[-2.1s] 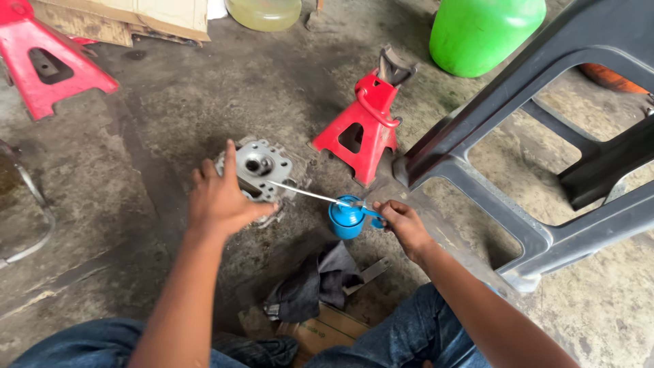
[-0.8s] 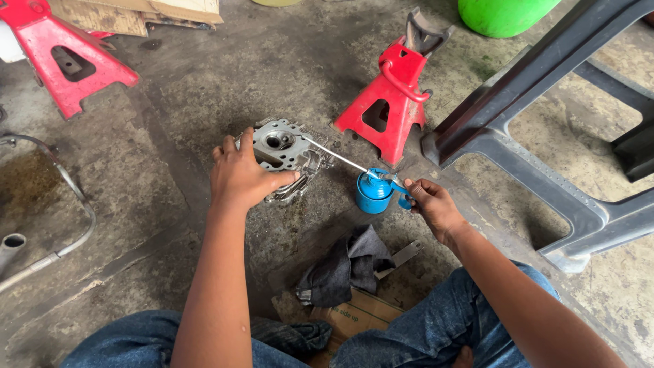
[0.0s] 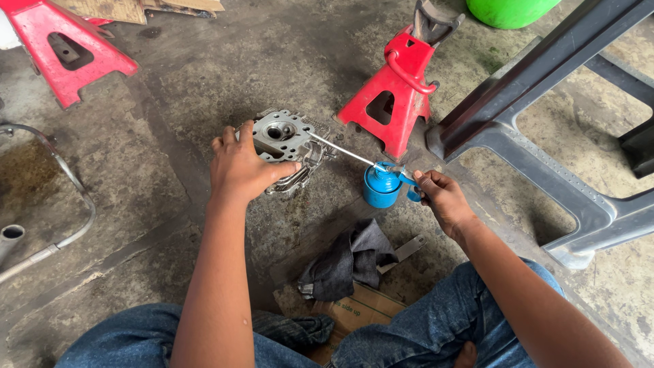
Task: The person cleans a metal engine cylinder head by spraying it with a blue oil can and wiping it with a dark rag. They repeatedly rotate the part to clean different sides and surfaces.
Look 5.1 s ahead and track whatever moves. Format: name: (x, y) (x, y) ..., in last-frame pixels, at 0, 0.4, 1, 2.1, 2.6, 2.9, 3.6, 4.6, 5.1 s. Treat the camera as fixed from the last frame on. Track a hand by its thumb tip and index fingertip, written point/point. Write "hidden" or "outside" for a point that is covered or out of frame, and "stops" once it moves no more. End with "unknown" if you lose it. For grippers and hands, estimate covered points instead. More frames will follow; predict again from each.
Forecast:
metal engine cylinder head: (285, 147) (285, 149) (286, 148) (283, 172) (277, 168) (275, 171) (272, 170) (279, 163) (281, 164)
left hand: (299, 171)/(248, 123) (299, 173)/(249, 124) (299, 173)/(250, 125) (291, 225)/(248, 148) (294, 216)/(252, 137) (296, 217)/(253, 137) (293, 219)/(252, 139) (280, 213)/(260, 128) (275, 214)/(263, 131)
right hand: (416, 173)/(417, 186) (415, 175)/(416, 187) (412, 179)/(415, 190) (409, 199)/(418, 179) (289, 209)/(289, 179) (291, 205)/(291, 178) (301, 192)/(300, 168) (315, 211)/(312, 188) (322, 203)/(321, 173)

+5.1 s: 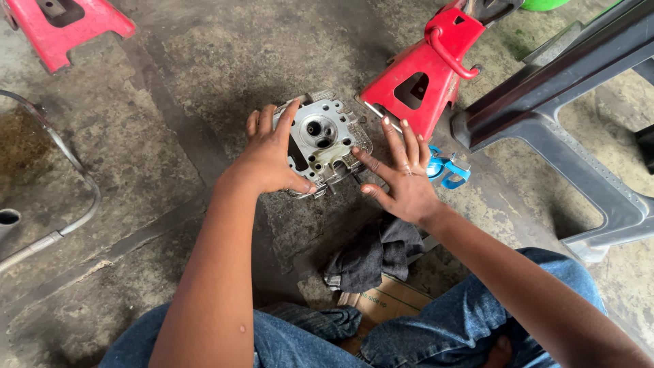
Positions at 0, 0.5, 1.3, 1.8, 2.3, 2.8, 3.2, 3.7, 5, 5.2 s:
left hand: (310, 195)/(296, 101) (296, 179)/(259, 91) (298, 181)/(271, 91) (274, 140)/(254, 91) (290, 130)/(268, 92) (269, 139)/(264, 103) (261, 138)/(254, 105) (265, 143)/(226, 104) (271, 137)/(227, 106) (270, 138)/(230, 104)
right hand: (362, 184)/(358, 151) (360, 178)/(355, 147) (289, 190)/(306, 141) (320, 188)/(305, 165) (439, 137)/(382, 136) (402, 131)/(359, 131) (382, 161)/(351, 145) (370, 155)/(354, 132) (370, 212)/(363, 174) (402, 234)/(384, 208)

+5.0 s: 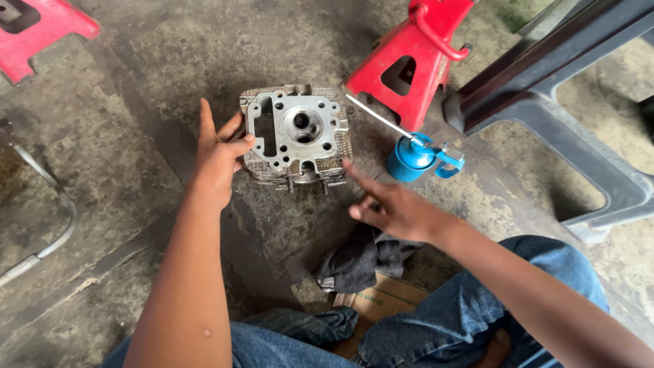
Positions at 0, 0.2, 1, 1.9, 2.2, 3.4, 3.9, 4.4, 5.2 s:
metal engine cylinder head: (295, 135) (292, 134) (292, 131) (295, 134) (295, 134) (302, 132) (312, 132) (312, 136) (308, 142)
dark rag: (362, 259) (362, 259) (386, 223) (418, 210) (428, 203) (389, 216) (372, 231) (366, 240) (362, 230)
left hand: (249, 138)/(200, 106) (248, 139)/(204, 103) (245, 138)/(203, 102) (418, 178)/(418, 175) (428, 244)/(439, 205) (262, 103)/(247, 99) (276, 96)/(260, 91) (276, 102)/(260, 95) (270, 105)/(259, 103)
right hand: (355, 215)/(348, 173) (388, 239)/(369, 210) (407, 215)/(414, 219) (451, 180)/(416, 151) (426, 167)/(419, 159) (371, 177)/(359, 152) (354, 201)/(355, 173) (356, 195)/(357, 167) (351, 185)/(354, 161)

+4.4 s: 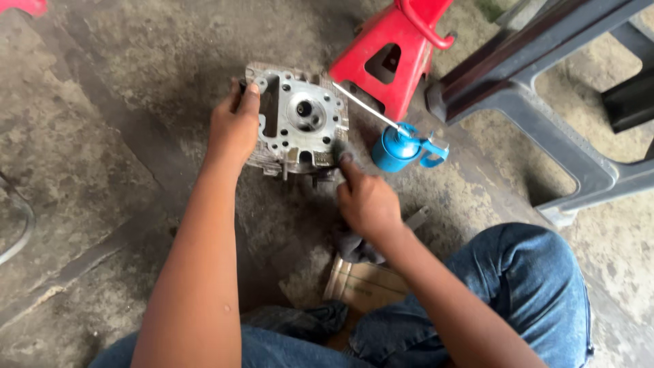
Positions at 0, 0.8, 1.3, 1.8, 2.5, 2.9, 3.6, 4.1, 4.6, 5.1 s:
metal engine cylinder head: (295, 121) (292, 127) (296, 111) (300, 113) (306, 113) (311, 116) (306, 113) (307, 117) (303, 116) (303, 111)
dark rag: (354, 225) (351, 216) (353, 202) (369, 208) (361, 214) (361, 218) (356, 208) (362, 214) (357, 213) (340, 210)
left hand: (256, 84)/(237, 76) (249, 87)/(236, 85) (255, 77)/(239, 71) (251, 80)/(236, 72) (259, 76)/(246, 74) (272, 75)/(261, 73) (256, 79)/(246, 79) (255, 81)/(246, 80) (253, 83)/(242, 83) (248, 91)/(239, 89)
right hand: (344, 181)/(344, 151) (338, 171)/(339, 145) (341, 163)/(344, 137) (351, 157)/(352, 128) (353, 181)/(353, 149) (354, 185)/(359, 154) (349, 183)/(354, 149) (353, 172)/(354, 141) (358, 188)/(359, 156) (340, 182)/(338, 161)

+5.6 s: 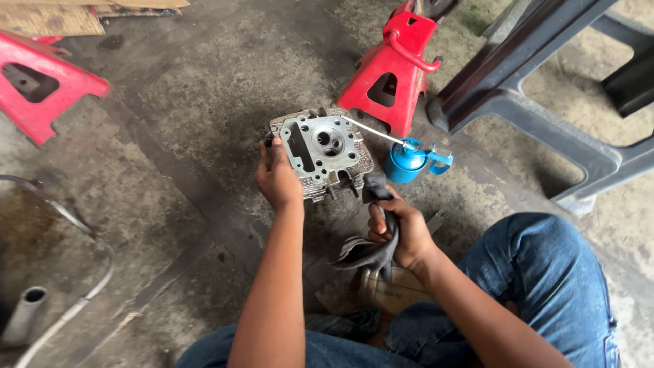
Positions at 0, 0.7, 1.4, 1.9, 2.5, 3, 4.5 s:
dark rag: (373, 237) (380, 223) (378, 214) (362, 206) (365, 206) (366, 207) (361, 214)
right hand: (384, 201)/(380, 200) (398, 180)/(381, 182) (417, 166)/(408, 169) (359, 191)/(368, 188) (351, 211)/(357, 206) (347, 215)/(347, 206) (387, 188)/(379, 194)

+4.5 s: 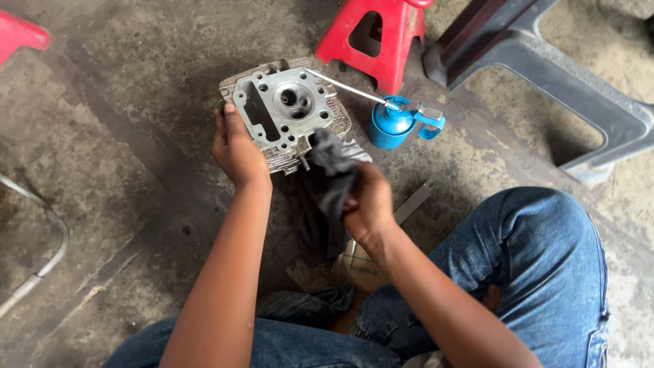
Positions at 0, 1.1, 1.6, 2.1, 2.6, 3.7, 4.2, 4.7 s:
metal engine cylinder head: (285, 112) (281, 112) (283, 113) (279, 108) (278, 110) (280, 111) (279, 117) (272, 134)
dark rag: (329, 191) (332, 185) (319, 174) (306, 171) (314, 186) (302, 187) (367, 156) (385, 177)
left hand: (229, 107)/(222, 104) (225, 106)/(217, 105) (225, 106)/(217, 107) (224, 106)/(215, 106) (225, 101)/(212, 106) (225, 100)/(213, 105) (227, 106)/(247, 136) (241, 158)/(275, 171)
right hand: (359, 161)/(350, 168) (370, 139)/(361, 153) (295, 178)/(308, 177) (282, 162)/(295, 159) (323, 136)/(334, 137) (314, 207)/(318, 201) (394, 128)/(393, 139) (445, 119)/(422, 124)

